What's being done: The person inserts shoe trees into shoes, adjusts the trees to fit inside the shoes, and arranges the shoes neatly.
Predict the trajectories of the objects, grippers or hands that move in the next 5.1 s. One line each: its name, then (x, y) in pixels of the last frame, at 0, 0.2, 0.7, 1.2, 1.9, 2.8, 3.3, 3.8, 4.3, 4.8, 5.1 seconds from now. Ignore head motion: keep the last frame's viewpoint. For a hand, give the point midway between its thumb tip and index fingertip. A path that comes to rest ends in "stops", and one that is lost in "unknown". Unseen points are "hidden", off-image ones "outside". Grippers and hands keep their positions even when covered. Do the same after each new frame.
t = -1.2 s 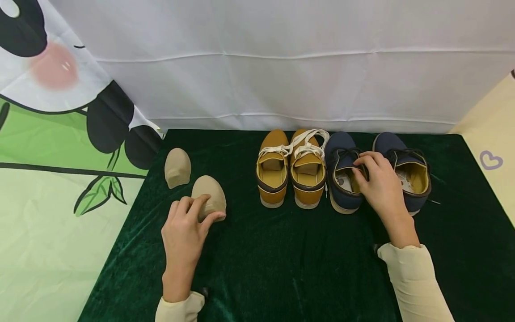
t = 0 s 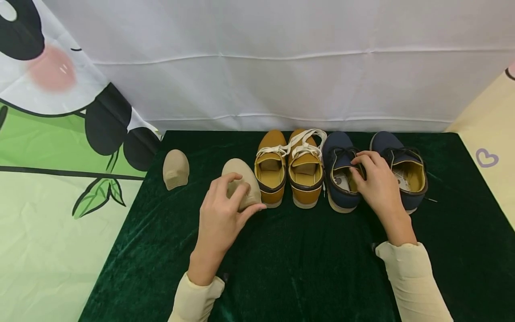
beige shoe tree: (241, 182) (247, 182) (262, 185) (283, 184) (320, 184) (355, 190) (356, 186) (356, 178) (352, 176) stops
left hand: (250, 197) (256, 200) (272, 203) (297, 206) (333, 210) (361, 193) (360, 183) (359, 175) (345, 166) (339, 171) (339, 173)

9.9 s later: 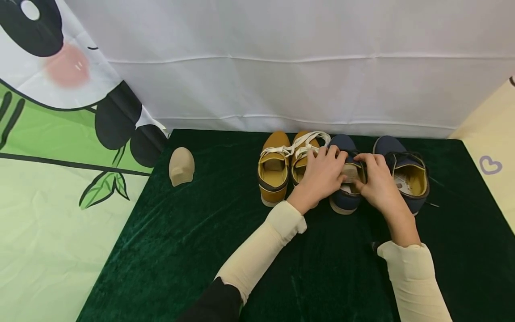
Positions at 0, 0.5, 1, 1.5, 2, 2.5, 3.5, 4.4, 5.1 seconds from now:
left hand: (339, 166) (342, 165) (340, 163) (340, 161) (339, 159) (341, 159) (340, 161) (294, 150) (250, 141)

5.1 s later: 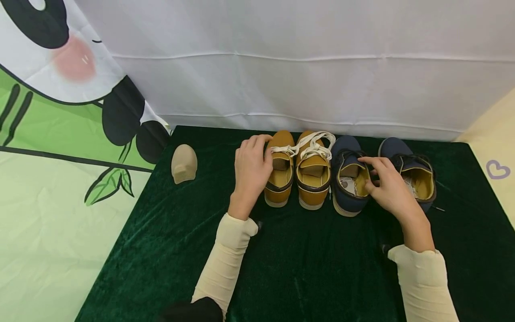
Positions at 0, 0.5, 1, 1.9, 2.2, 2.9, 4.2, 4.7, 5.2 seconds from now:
beige shoe tree: (184, 164) (184, 164) (184, 164) (187, 157) (187, 158) (189, 158) (209, 144) (214, 145) (224, 143)
left hand: (264, 144) (242, 143) (211, 146) (183, 158) (182, 162) (182, 162) (204, 145) (211, 143) (223, 141)
right hand: (355, 170) (355, 171) (354, 170) (354, 170) (354, 170) (355, 171) (356, 171) (356, 170) (365, 166)

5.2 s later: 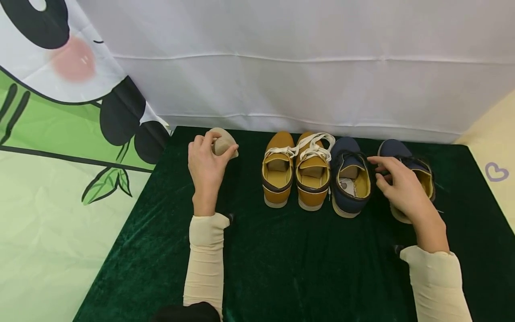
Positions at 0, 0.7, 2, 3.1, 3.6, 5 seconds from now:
beige shoe tree: (223, 144) (238, 141) (315, 150) (398, 176) (424, 189) (431, 195)
left hand: (222, 142) (237, 139) (318, 153) (402, 184) (426, 189) (431, 190)
right hand: (365, 167) (395, 164) (420, 167) (419, 166) (420, 167) (422, 170)

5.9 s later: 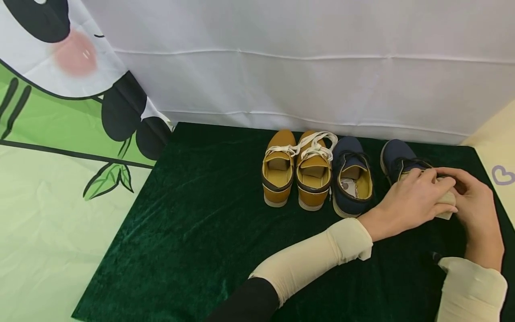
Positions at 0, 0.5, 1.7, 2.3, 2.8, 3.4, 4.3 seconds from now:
beige shoe tree: (444, 201) (440, 193) (425, 189) (421, 187) (421, 186) stops
left hand: (442, 196) (440, 187) (411, 181) (407, 181) (404, 182) (405, 181) (400, 171)
right hand: (426, 175) (435, 176) (430, 181) (421, 177) (418, 176) stops

